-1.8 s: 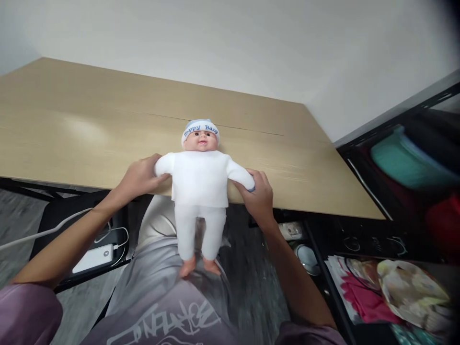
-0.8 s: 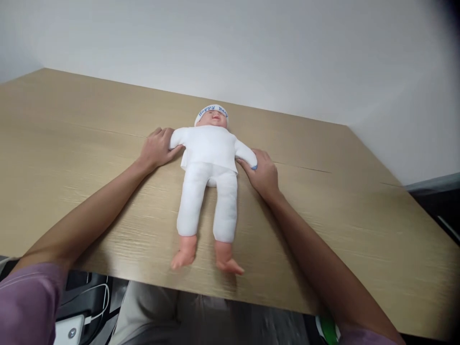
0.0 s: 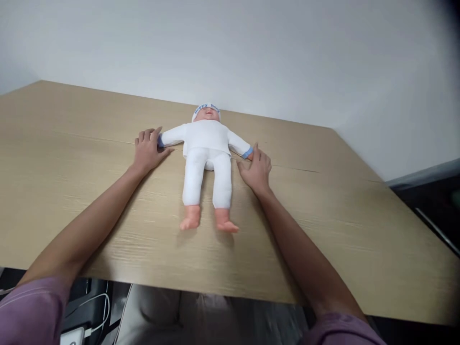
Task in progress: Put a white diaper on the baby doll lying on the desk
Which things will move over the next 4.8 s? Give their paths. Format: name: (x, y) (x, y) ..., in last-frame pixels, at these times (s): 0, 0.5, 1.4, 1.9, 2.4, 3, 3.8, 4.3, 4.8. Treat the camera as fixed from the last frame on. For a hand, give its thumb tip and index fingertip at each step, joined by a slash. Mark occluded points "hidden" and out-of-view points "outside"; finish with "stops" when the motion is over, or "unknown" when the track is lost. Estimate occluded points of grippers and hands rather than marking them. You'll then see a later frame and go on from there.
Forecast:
baby doll in white outfit: (208, 149) (209, 155) (209, 155) (209, 155) (209, 155) (211, 151) (207, 131) (209, 130) (208, 150)
white diaper: hidden outside outside outside (196, 330) (194, 295) (201, 212) (203, 208) (207, 203)
left hand: (174, 148)/(163, 129) outside outside outside/(185, 326) outside/(178, 323) (198, 202)/(225, 202) (243, 162)/(249, 144) (232, 172)/(237, 153) (200, 196)/(206, 184)
right hand: (239, 160)/(255, 144) outside outside outside/(249, 339) (182, 279)/(190, 240) (181, 280)/(189, 241) (187, 185)/(193, 166) unknown

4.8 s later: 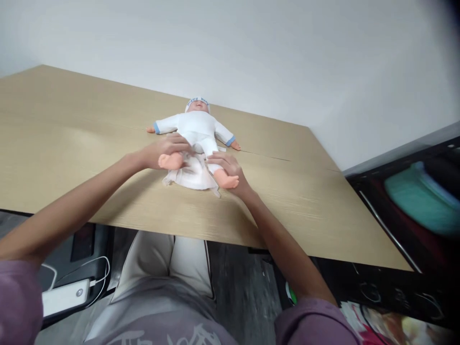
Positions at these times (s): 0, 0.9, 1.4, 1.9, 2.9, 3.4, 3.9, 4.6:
baby doll in white outfit: (197, 132) (196, 132) (196, 132) (194, 149) stops
white diaper: (194, 172) (194, 169) (201, 138) (197, 158) (196, 164) (193, 164) (194, 158) (194, 159)
left hand: (188, 166)/(194, 158) (179, 181)/(183, 173) (191, 120)/(188, 124) (187, 135)/(182, 146) (215, 163)/(214, 148) (214, 162)/(213, 148) (183, 141)/(181, 138) (172, 144)/(165, 141)

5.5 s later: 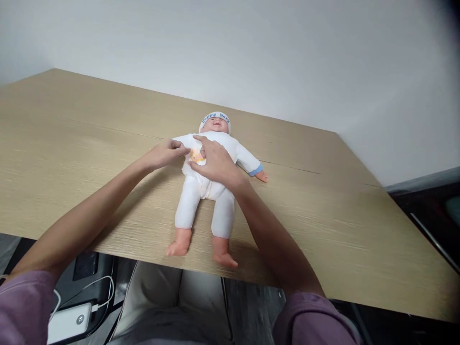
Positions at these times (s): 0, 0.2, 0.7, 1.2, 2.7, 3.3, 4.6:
baby doll in white outfit: (210, 163) (210, 163) (210, 163) (210, 163) (210, 163) (210, 163) (213, 153)
left hand: (193, 151)/(178, 158) (211, 145)/(198, 157) (199, 150)/(192, 152) (206, 184)/(201, 187) (208, 189)/(190, 176) (212, 190)/(207, 184) (184, 157)/(175, 137)
right hand: (192, 161)/(192, 138) (194, 158)/(193, 136) (204, 152)/(199, 143) (220, 193)/(229, 199) (219, 191)/(230, 186) (216, 193)/(219, 195) (247, 172)/(252, 159)

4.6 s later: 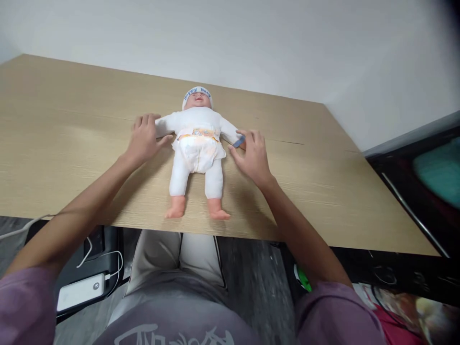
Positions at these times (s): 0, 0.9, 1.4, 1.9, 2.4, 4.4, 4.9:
baby doll in white outfit: (197, 131) (208, 333) (186, 301) (188, 309) (188, 309) hidden (178, 318)
white diaper: (198, 150) outside (209, 300) (207, 301) (211, 299) (195, 223) (195, 224)
left hand: (171, 139)/(160, 120) outside/(148, 317) outside/(141, 305) outside/(158, 324) (203, 311)/(202, 299) unknown
right hand: (230, 147)/(235, 134) (240, 278)/(221, 263) (209, 266)/(203, 260) (212, 274)/(209, 276) (220, 252)/(218, 257) (210, 250)/(213, 251) (207, 238)/(203, 231)

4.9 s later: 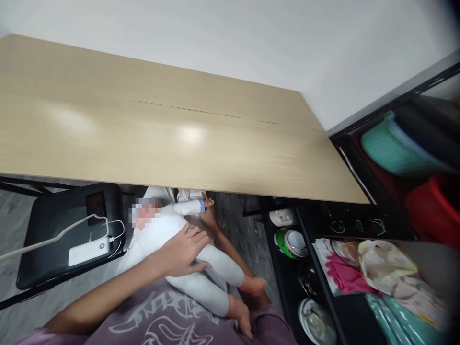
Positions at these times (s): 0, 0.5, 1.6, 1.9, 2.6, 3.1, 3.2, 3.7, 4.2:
baby doll in white outfit: (175, 247) (177, 246) (171, 248) (178, 262) (192, 181) (189, 142) (191, 134) (194, 106) (194, 102)
left hand: (212, 267)/(211, 249) (212, 268)/(211, 248) (144, 258)/(134, 245) (137, 269)/(129, 245) (161, 163)/(157, 150) (164, 127)/(153, 122) (167, 120)/(156, 115) (173, 99)/(162, 94) (159, 105)/(153, 94)
right hand: (198, 204)/(195, 199) (200, 194)/(202, 192) (176, 211)/(172, 204) (206, 220)/(199, 209) (226, 171)/(229, 163) (217, 140)/(223, 139) (216, 134)/(223, 132) (214, 108)/(221, 106) (222, 112)/(226, 101)

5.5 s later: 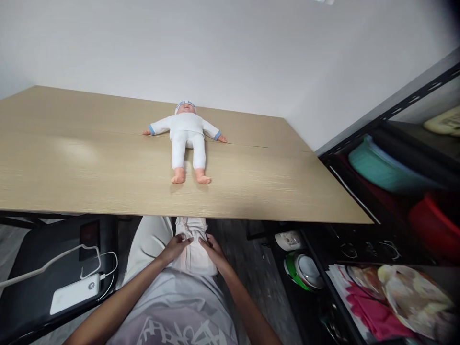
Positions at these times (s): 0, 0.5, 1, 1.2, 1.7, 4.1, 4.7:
white diaper: (193, 244) (191, 272) (185, 230) (186, 231) (184, 216) (185, 165) (186, 165)
left hand: (199, 237)/(191, 240) (186, 294)/(183, 260) (181, 237)/(176, 230) (183, 238)/(177, 230) (167, 180)/(178, 167) (169, 167)/(178, 161) (175, 177)/(179, 168)
right hand: (200, 237)/(201, 236) (199, 292)/(199, 261) (197, 234)/(207, 219) (183, 217)/(188, 197) (176, 205)/(180, 186) (203, 162)/(200, 160) (201, 175)/(195, 166)

